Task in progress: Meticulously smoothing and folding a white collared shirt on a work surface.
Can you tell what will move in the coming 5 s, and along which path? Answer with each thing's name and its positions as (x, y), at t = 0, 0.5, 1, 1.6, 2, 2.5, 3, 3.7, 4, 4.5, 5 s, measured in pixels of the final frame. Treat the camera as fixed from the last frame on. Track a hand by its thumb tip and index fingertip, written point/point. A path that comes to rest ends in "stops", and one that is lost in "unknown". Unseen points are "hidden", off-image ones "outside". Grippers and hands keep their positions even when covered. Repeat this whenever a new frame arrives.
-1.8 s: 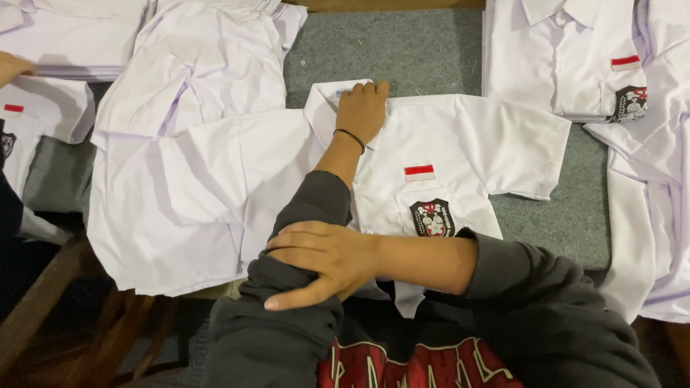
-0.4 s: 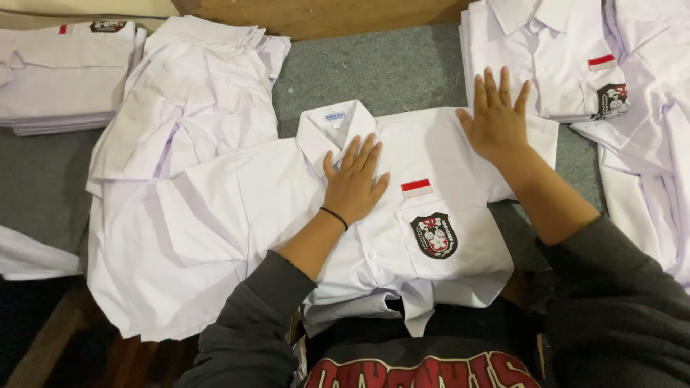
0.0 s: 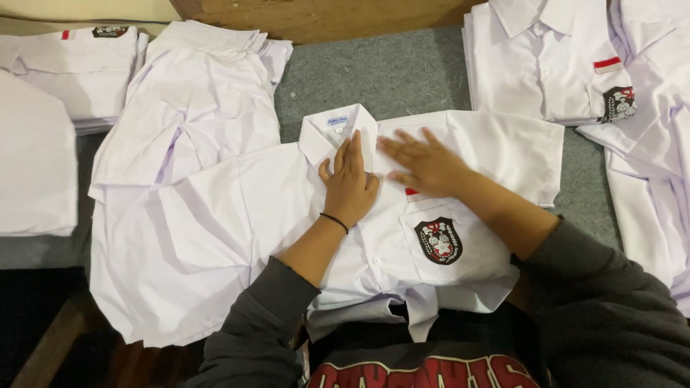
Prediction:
left hand: (369, 177)/(357, 133) (373, 178)/(366, 137) (376, 177)/(376, 149) (400, 233)/(403, 205) (398, 267)/(394, 227) (395, 247)/(391, 215) (325, 32)/(325, 40) (402, 120)/(411, 109) (447, 191)/(457, 177) (441, 229)/(453, 203) (426, 278)/(445, 254)
right hand: (387, 177)/(378, 145) (390, 192)/(379, 165) (454, 160)/(455, 132) (536, 191)/(545, 163) (527, 204)/(538, 175) (487, 216)/(489, 198) (328, 344)/(335, 324) (346, 341)/(327, 334) (446, 227)/(436, 220) (516, 174)/(507, 155) (502, 202)/(488, 195)

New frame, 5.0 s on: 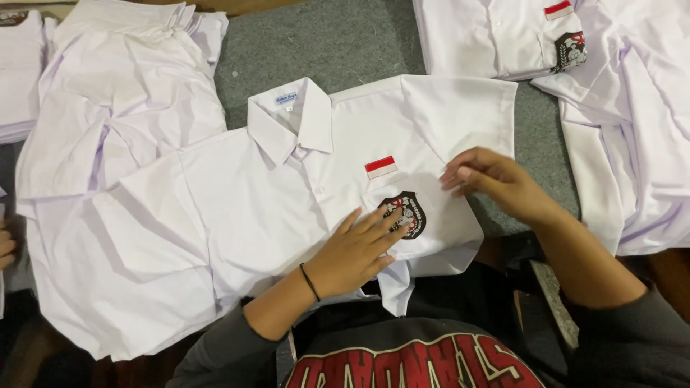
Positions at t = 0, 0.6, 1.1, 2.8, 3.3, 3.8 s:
white collared shirt with flag patch and crest pocket: (331, 221) (331, 221) (331, 221) (428, 206) stops
left hand: (392, 258)/(409, 230) (341, 220)/(333, 186) (334, 218)/(328, 187) (256, 133)/(258, 138) (305, 142)/(302, 117) (253, 154)/(230, 129)
right hand: (461, 170)/(447, 164) (346, 179)/(336, 158) (365, 80)/(366, 52) unknown

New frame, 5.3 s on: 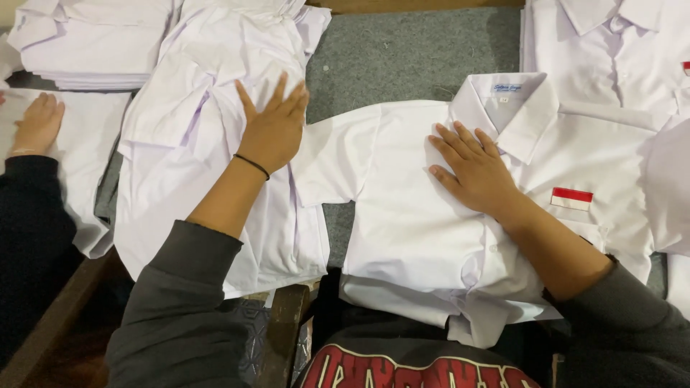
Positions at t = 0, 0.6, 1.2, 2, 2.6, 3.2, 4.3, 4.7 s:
white collared shirt with flag patch and crest pocket: (493, 226) (493, 226) (493, 226) (458, 233) (419, 237) stops
left hand: (301, 121)/(304, 93) (348, 160)/(351, 131) (396, 139)/(389, 100) (341, 102)/(327, 118) (327, 143)/(333, 121) (475, 137)/(478, 113) (446, 123)/(448, 84) (415, 122)/(410, 89)
right hand: (433, 170)/(433, 140) (432, 170)/(432, 142) (440, 175)/(437, 157) (638, 248)/(637, 260) (546, 229)/(553, 227) (558, 226)/(557, 219) (543, 230)/(549, 224) (546, 208)/(571, 208)

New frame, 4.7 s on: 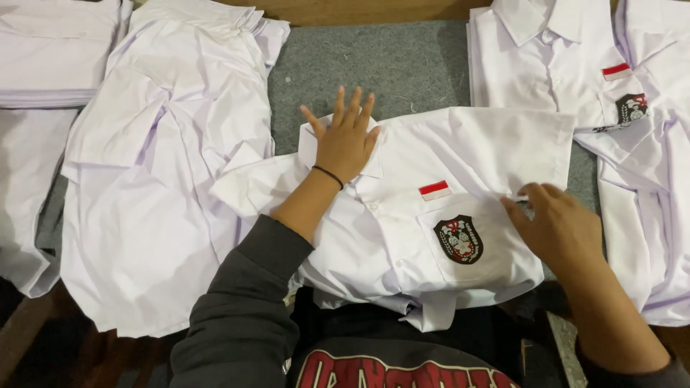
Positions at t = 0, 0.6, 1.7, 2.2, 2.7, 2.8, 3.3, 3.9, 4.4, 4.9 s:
white collared shirt with flag patch and crest pocket: (388, 239) (388, 239) (388, 239) (390, 222) (406, 160) (406, 162) (403, 160) (403, 160) (404, 165) (404, 166)
left hand: (379, 127)/(372, 95) (357, 127)/(350, 100) (318, 152)/(309, 120) (280, 120)/(276, 120) (303, 45)/(303, 14) (324, 76)/(312, 28) (315, 207)/(296, 177) (310, 239)/(291, 213) (294, 259)/(290, 246) (390, 230)/(384, 200)
right hand: (503, 200)/(525, 198) (403, 129)/(396, 98) (432, 151)/(427, 122) (501, 86)/(516, 94) (565, 13)/(564, 10) (533, 41)/(549, 12) (527, 189)/(540, 184) (538, 225)/(557, 210) (540, 247)/(553, 259) (468, 213)/(463, 205)

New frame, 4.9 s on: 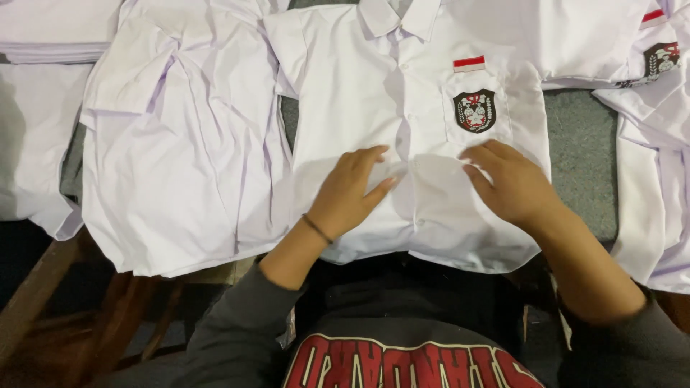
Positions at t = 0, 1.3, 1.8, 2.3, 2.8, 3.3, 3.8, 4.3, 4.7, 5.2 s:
left hand: (388, 180)/(383, 151) (415, 183)/(420, 165) (413, 184)/(417, 161) (409, 185)/(413, 161) (409, 189)/(413, 163) (411, 191)/(413, 166) (403, 201)/(419, 192) (404, 202)/(416, 196) stops
right hand: (470, 167)/(466, 159) (424, 106)/(412, 99) (410, 69)/(396, 75) (422, 62)/(410, 71) (422, 62)/(412, 68) (414, 71)/(402, 68) (422, 145)/(408, 132) (422, 179)/(414, 177) (419, 176)/(423, 175) (432, 179)/(424, 172)

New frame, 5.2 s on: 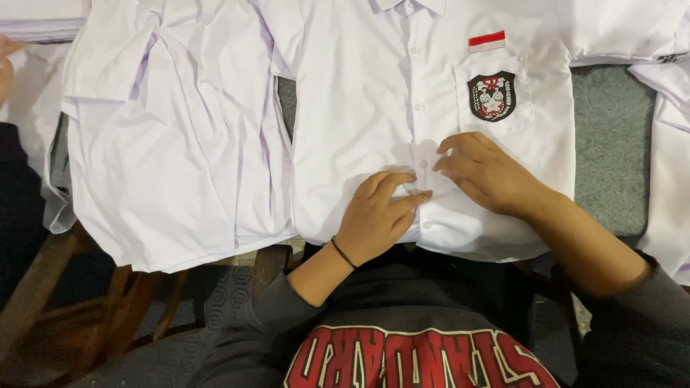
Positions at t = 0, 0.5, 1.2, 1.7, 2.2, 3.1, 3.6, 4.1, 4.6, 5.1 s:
left hand: (410, 205)/(427, 198) (409, 224)/(413, 225) (421, 221)/(433, 199) (418, 219)/(431, 201) (417, 219)/(430, 201) (419, 222)/(431, 198) (316, 169)/(297, 134) (394, 137)/(390, 97) (290, 101)/(289, 76) (299, 93)/(293, 103)
right hand: (444, 176)/(435, 168) (451, 234)/(426, 231) (462, 181)/(447, 157) (521, 73)/(547, 29) (488, 88)/(496, 51) (485, 193)/(498, 145) (475, 204)/(479, 156) (480, 208)/(483, 161) (526, 177)/(524, 154) (564, 109)/(564, 116)

